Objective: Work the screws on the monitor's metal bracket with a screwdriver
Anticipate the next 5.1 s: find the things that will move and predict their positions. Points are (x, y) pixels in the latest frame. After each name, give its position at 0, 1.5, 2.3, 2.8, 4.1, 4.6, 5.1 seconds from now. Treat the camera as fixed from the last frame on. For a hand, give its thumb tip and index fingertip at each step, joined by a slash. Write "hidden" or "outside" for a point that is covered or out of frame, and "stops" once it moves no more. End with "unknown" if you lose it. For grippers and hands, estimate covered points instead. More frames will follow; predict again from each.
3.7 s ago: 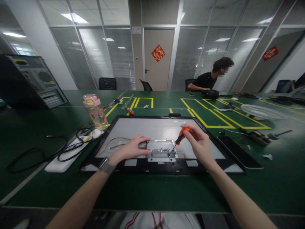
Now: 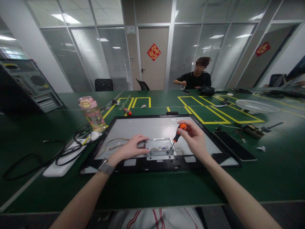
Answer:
right hand: (171, 134)/(171, 129) (172, 134)/(169, 126) (182, 131)/(172, 131) (175, 132)/(172, 130) (177, 131)/(172, 127) (176, 132)/(171, 128) (175, 134)/(170, 129)

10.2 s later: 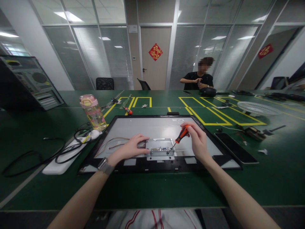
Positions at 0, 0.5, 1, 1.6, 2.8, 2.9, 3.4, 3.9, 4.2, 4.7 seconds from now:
right hand: (180, 131)/(174, 132) (176, 132)/(173, 132) (174, 133)/(172, 129) (177, 133)/(172, 128) (173, 135)/(174, 130) (174, 135)/(173, 130) (177, 133)/(172, 126) (175, 135)/(170, 126) (178, 133)/(172, 127) (175, 134)/(172, 126)

